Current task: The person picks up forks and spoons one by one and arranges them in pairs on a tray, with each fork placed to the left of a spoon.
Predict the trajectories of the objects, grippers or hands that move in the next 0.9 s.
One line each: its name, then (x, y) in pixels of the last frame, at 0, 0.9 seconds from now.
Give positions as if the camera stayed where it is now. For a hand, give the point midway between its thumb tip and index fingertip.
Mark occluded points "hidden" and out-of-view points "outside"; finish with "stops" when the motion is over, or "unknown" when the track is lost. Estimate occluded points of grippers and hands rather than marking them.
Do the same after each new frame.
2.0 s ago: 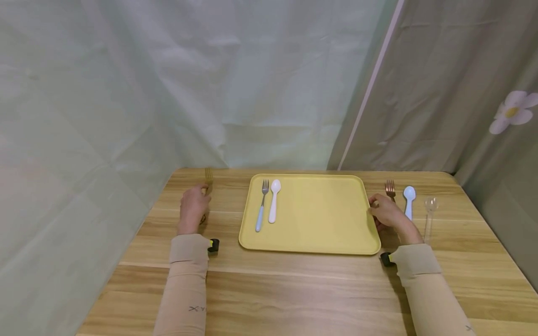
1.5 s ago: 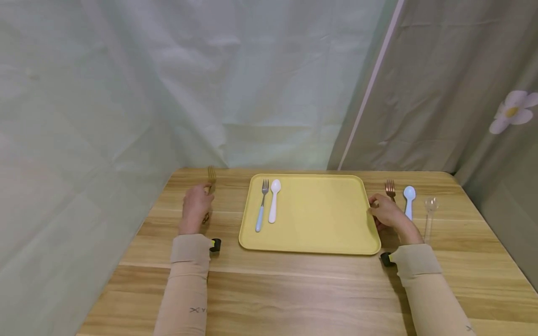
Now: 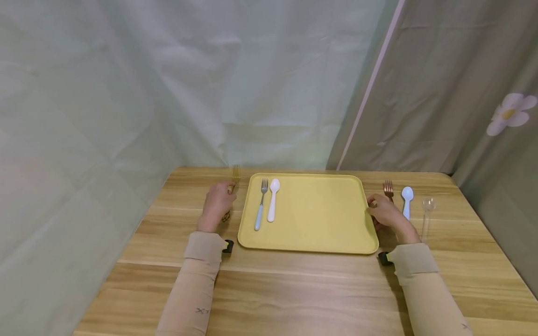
ornate gold fork: (231, 193) (246, 193)
left hand: (223, 189) (238, 189)

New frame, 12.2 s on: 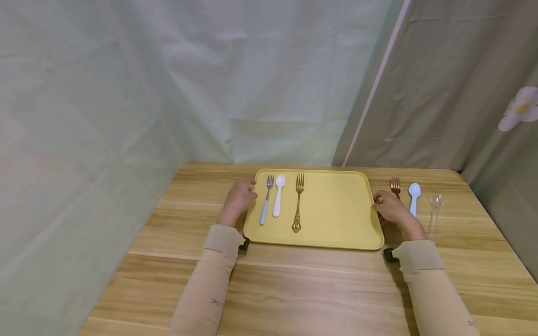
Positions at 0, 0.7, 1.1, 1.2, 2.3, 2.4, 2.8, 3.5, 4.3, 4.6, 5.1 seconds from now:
right hand: (364, 204) (364, 205) (364, 205) (363, 205) (364, 205) (364, 205) (365, 203) (382, 196) (389, 196) stops

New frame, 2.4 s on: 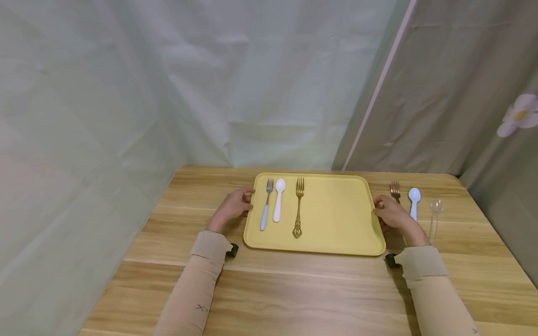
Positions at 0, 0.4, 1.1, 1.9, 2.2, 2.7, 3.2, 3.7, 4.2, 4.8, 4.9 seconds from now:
right hand: (365, 210) (366, 208) (383, 200) (390, 201) (391, 199) (393, 201) stops

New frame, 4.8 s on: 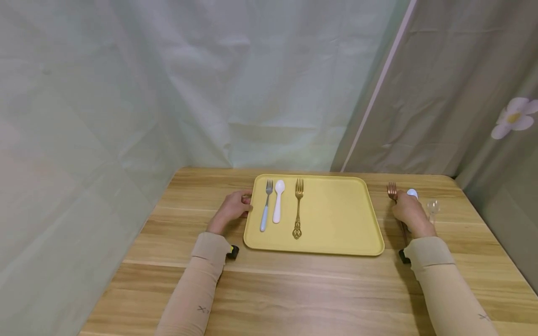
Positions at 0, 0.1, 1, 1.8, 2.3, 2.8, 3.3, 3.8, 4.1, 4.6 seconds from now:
right hand: (390, 205) (390, 205) (390, 203) (392, 202) (394, 200) (396, 200) (403, 204) (407, 205) stops

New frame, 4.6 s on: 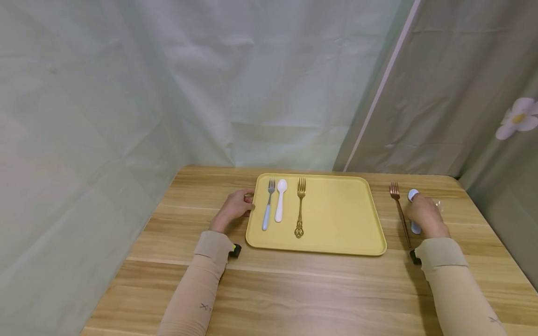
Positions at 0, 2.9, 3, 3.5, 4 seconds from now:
light blue plastic spoon: (414, 211) hidden (402, 203) (389, 197) (367, 194)

